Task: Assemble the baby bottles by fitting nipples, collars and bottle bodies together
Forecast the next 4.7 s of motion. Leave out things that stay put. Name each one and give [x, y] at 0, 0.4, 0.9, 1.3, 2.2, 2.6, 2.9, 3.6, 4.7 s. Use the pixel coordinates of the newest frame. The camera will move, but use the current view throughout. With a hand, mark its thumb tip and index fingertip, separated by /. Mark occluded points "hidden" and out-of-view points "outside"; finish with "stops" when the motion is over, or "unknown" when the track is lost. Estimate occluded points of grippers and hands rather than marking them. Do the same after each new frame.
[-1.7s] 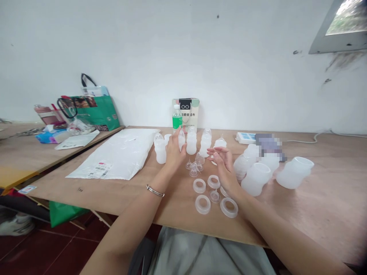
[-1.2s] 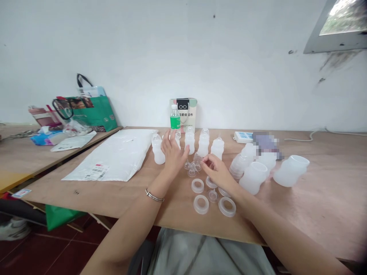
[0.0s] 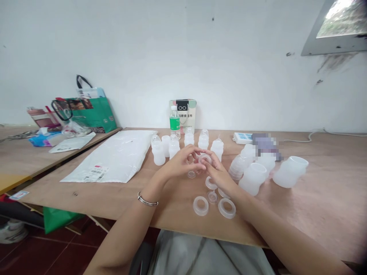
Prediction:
clear silicone nipple: hidden [196, 163] [198, 159] [196, 158] [201, 162] [202, 163] [203, 162] [202, 158] [199, 160]
left hand: [204, 165]/[205, 154] [195, 165]/[194, 168] [192, 160]/[190, 161] [193, 149]/[192, 149] [207, 170]/[202, 164] [211, 174]/[207, 163] [211, 174]/[208, 163] [211, 172]/[202, 157] [209, 170]/[195, 159]
right hand: [202, 159]/[200, 152] [204, 163]/[206, 149] [197, 167]/[199, 152] [197, 166]/[205, 156] [208, 160]/[198, 159] [211, 162]/[197, 162] [207, 164]/[199, 161] [206, 164]/[204, 161] [204, 165]/[205, 164]

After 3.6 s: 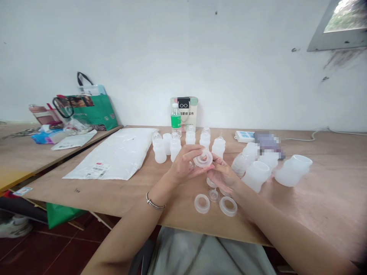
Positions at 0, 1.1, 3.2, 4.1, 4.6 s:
translucent collar ring: [203, 159] [200, 158] [194, 151] [201, 154] [201, 157]
clear silicone nipple: [204, 156] [201, 158] [190, 152] [195, 153] [195, 155]
frosted bottle body: [256, 176] [256, 176] [244, 166] [224, 161] [223, 164]
left hand: [213, 169]/[204, 154] [210, 168]/[197, 157] [208, 164]/[198, 145] [207, 162]/[205, 147] [207, 162]/[206, 151]
right hand: [208, 161]/[206, 159] [206, 162]/[207, 162] [236, 178]/[245, 162] [220, 169]/[227, 154] [220, 171]/[225, 159]

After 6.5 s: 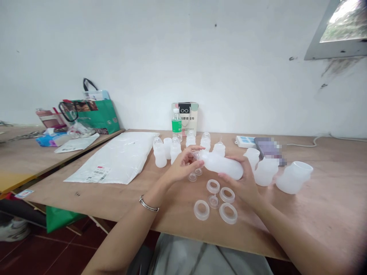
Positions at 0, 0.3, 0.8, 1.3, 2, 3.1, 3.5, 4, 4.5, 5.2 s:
translucent collar ring: [207, 159] [204, 162] [221, 146] [212, 153] [209, 158] [208, 160] [210, 162] [208, 160] [190, 148] [168, 153]
clear silicone nipple: [200, 156] [196, 159] [218, 139] [207, 147] [202, 153] [204, 154] [207, 156] [206, 154] [187, 141] [168, 146]
frosted bottle body: [225, 167] [223, 170] [229, 162] [223, 167] [221, 171] [217, 174] [217, 175] [216, 173] [196, 164] [168, 167]
clear dome cap: hidden hidden hidden [200, 160] [200, 152] [204, 154] [207, 156] [206, 153] [187, 139] [168, 144]
left hand: [205, 161]/[205, 151] [206, 165]/[205, 158] [191, 149]/[200, 147] [204, 166]/[207, 161] [197, 158]/[196, 148] [221, 180]/[204, 148] [219, 176]/[205, 151] [219, 177]/[209, 149] [200, 158]/[186, 131] [176, 156]/[165, 136]
right hand: [219, 173]/[228, 160] [219, 173]/[221, 168] [225, 162]/[224, 158] [217, 169]/[218, 164] [215, 181]/[219, 166] [211, 182]/[214, 171] [210, 182]/[214, 169] [209, 180]/[212, 167] [217, 171]/[217, 160] [213, 183]/[211, 180]

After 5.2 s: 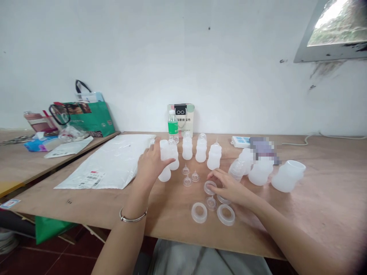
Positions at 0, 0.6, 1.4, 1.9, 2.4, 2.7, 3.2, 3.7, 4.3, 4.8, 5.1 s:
translucent collar ring: [210, 187] [208, 174] [211, 169] [206, 181] [204, 184] [202, 183] [203, 181] [204, 186] [201, 181] [185, 164] [187, 164]
clear silicone nipple: [188, 180] [188, 179] [198, 174] [202, 182] [203, 184] [202, 183] [203, 182] [204, 186] [203, 181] [189, 160] [190, 161]
left hand: [172, 158]/[161, 138] [189, 184]/[190, 179] [207, 182]/[203, 170] [216, 200]/[205, 185] [217, 194]/[207, 180] [213, 183]/[203, 176] [217, 189]/[206, 176] [216, 194]/[206, 178] [215, 188]/[203, 174] [195, 169]/[182, 156] [197, 169]/[185, 156]
right hand: [210, 184]/[208, 182] [208, 178]/[207, 170] [219, 170]/[216, 161] [212, 184]/[206, 173] [213, 180]/[204, 180] [207, 185]/[203, 179] [209, 181]/[211, 182] [208, 180]/[209, 183] [209, 178]/[210, 182] [253, 150]/[253, 144] [247, 156]/[250, 155]

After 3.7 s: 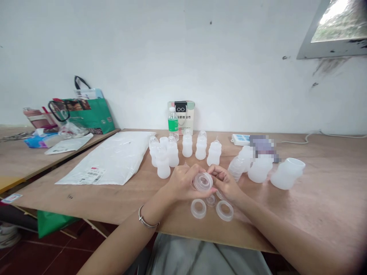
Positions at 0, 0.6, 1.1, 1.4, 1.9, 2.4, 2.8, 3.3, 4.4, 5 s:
translucent collar ring: [203, 182] [201, 177] [184, 160] [186, 160] [183, 158] [202, 168] [203, 166] [190, 156] [189, 158] [197, 154]
clear silicone nipple: [204, 182] [202, 177] [189, 156] [190, 157] [185, 157] [202, 165] [203, 164] [186, 149] [185, 151] [194, 145]
frosted bottle body: [247, 157] [247, 157] [247, 157] [245, 156] [230, 155] [203, 174] [204, 174] [201, 179] [200, 181] [204, 177]
left hand: [215, 190]/[205, 175] [214, 184]/[203, 170] [194, 165]/[182, 152] [196, 165]/[185, 152] [194, 167]/[181, 147] [209, 178]/[207, 159] [211, 177]/[207, 158] [188, 159]/[200, 152] [178, 157]/[199, 146] [184, 149]/[190, 143]
right hand: [207, 177]/[208, 179] [208, 175]/[209, 178] [252, 147]/[253, 142] [247, 154]/[250, 152] [231, 150]/[235, 144] [193, 178]/[208, 158] [194, 175]/[209, 156] [198, 177]/[191, 173] [195, 182]/[191, 177] [200, 178]/[195, 173]

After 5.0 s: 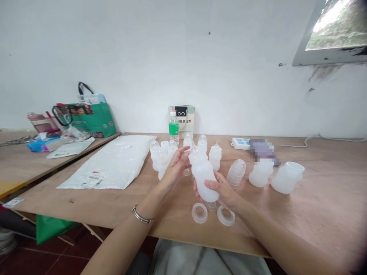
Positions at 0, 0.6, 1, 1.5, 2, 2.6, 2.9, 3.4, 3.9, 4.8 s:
translucent collar ring: [198, 158] [205, 155] [212, 149] [194, 159] [191, 166] [188, 160] [190, 160] [202, 170] [202, 170] [185, 159]
clear silicone nipple: [195, 150] [203, 146] [210, 140] [191, 153] [186, 162] [185, 154] [189, 154] [206, 164] [205, 165] [186, 153]
frosted bottle body: [205, 181] [209, 178] [215, 173] [204, 177] [204, 187] [196, 178] [193, 181] [190, 192] [190, 190] [182, 176]
clear dome cap: [239, 166] [239, 166] [239, 166] [239, 166] [239, 166] [237, 164] [258, 150] [206, 164] [205, 165] [186, 153]
left hand: [186, 153]/[191, 148] [188, 154]/[189, 149] [188, 154]/[191, 149] [190, 168]/[200, 156] [195, 174]/[203, 165] [190, 160]/[197, 156] [194, 161]/[200, 160] [211, 188]/[206, 164] [209, 182]/[203, 163] [195, 162]/[186, 153]
right hand: [202, 182]/[196, 177] [207, 179]/[198, 173] [211, 171]/[200, 168] [198, 184]/[196, 173] [196, 190]/[193, 181] [228, 161]/[237, 155] [244, 144]/[255, 139] [207, 163]/[203, 157] [207, 166]/[203, 158] [207, 161]/[206, 157]

